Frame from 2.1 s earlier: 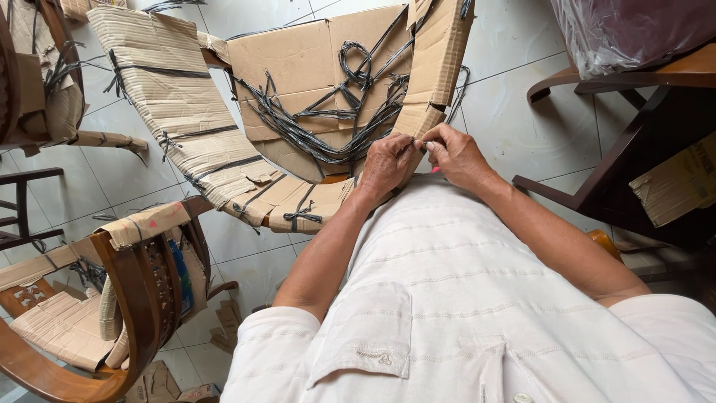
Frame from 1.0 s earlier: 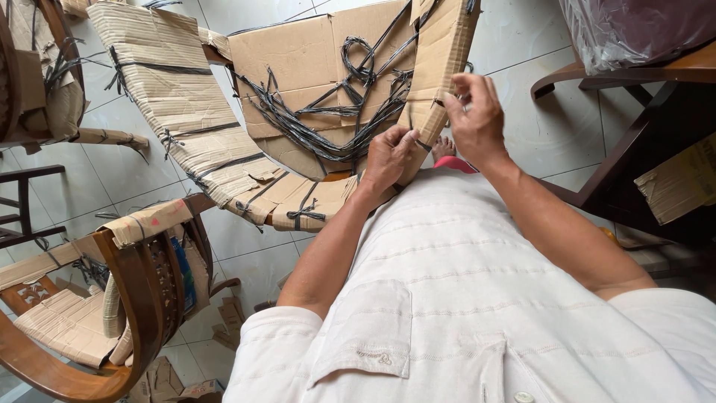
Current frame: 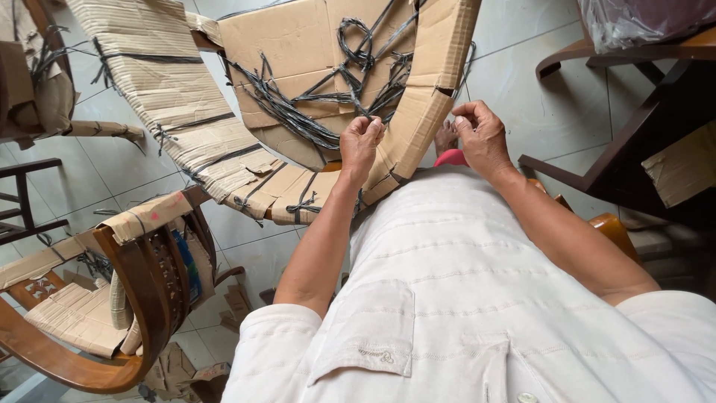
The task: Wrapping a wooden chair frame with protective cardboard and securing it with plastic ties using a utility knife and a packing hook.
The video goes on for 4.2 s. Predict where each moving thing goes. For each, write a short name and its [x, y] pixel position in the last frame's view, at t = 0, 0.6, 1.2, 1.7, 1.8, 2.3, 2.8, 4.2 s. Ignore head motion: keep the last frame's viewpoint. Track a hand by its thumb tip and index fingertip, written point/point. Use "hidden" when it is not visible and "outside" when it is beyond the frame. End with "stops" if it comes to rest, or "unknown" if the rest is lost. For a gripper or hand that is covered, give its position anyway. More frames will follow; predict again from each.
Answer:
dark gray plastic tie: [368, 119] [375, 123] [379, 119] [441, 138] [442, 138] [438, 132] [425, 124] [410, 134]
left hand: [378, 121]/[381, 119] [382, 127]/[384, 131] [376, 126]/[378, 134] [346, 113]/[353, 113] [336, 105]/[343, 106] [433, 123]/[436, 119] [427, 124]/[429, 134] [407, 107]/[408, 111]
right hand: [461, 117]/[455, 113] [445, 146]/[440, 146] [411, 146]/[412, 143] [464, 149]/[462, 160] [465, 150]/[465, 159] [446, 140]/[451, 148] [428, 109]/[430, 108] [420, 137]/[410, 136]

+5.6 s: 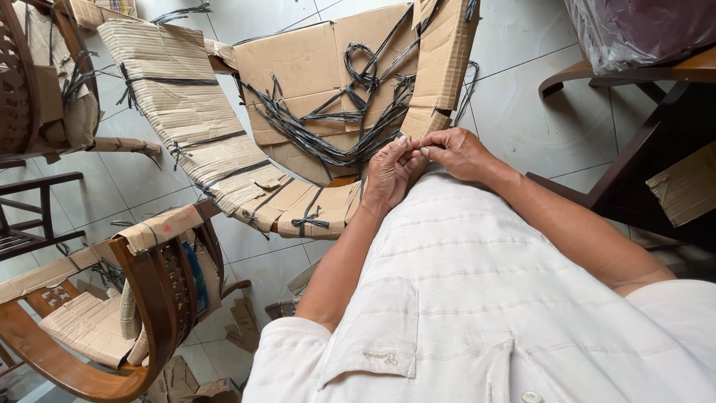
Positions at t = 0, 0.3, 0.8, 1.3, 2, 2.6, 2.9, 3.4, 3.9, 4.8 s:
dark gray plastic tie: [416, 147] [416, 143] [415, 145] [415, 146] [417, 144] [427, 149] [435, 147] [419, 136] [419, 138] [416, 131]
left hand: [406, 139]/[411, 142] [411, 149]/[412, 138] [408, 144]/[403, 147] [418, 157]/[420, 147] [411, 133]/[414, 142] [404, 132]/[409, 136] [430, 150]/[430, 136] [426, 141]/[425, 141] [421, 134]/[419, 136] [411, 136]/[407, 119]
right hand: [423, 149]/[413, 147] [425, 145]/[417, 143] [424, 146]/[417, 146] [423, 146]/[417, 147] [425, 143]/[419, 146] [449, 155]/[446, 160] [450, 151]/[448, 157] [433, 137]/[419, 124] [429, 139]/[430, 143] [422, 136]/[423, 136]

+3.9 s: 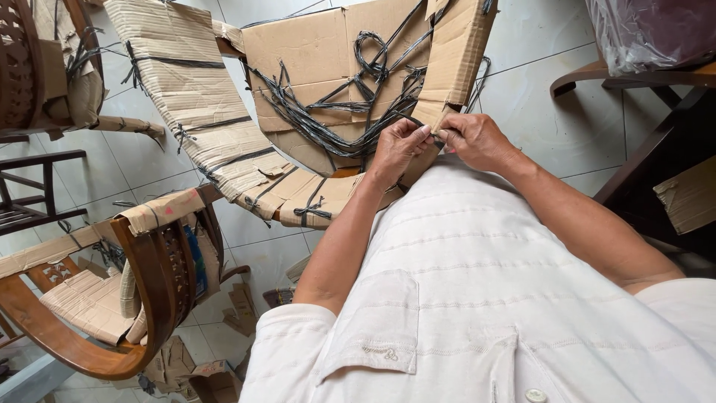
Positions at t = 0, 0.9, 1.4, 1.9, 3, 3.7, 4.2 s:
left hand: [430, 128]/[428, 130] [419, 130]/[416, 112] [424, 140]/[413, 109] [425, 140]/[413, 109] [434, 144]/[426, 135] [422, 144]/[420, 144] [416, 183]/[403, 158]
right hand: [437, 133]/[438, 138] [431, 130]/[432, 130] [430, 133]/[425, 130] [429, 133]/[423, 129] [435, 132]/[435, 137] [441, 131]/[445, 135] [495, 126]/[493, 135]

